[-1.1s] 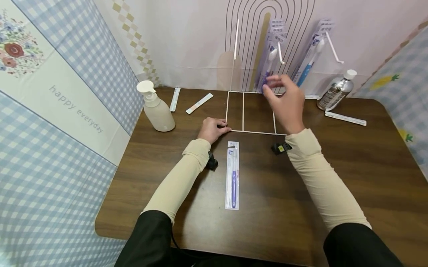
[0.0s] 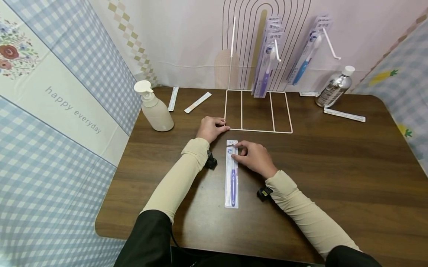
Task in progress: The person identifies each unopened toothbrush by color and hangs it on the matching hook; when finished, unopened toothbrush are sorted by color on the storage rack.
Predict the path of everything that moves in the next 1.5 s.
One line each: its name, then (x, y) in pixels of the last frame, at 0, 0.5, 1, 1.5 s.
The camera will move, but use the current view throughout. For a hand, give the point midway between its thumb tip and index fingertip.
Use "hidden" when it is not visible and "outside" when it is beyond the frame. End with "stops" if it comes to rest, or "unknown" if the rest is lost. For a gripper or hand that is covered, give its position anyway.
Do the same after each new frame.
packaged purple toothbrush: (231, 174) (245, 154) (271, 106) hidden
right hand: (236, 152) (249, 133) (283, 84) unknown

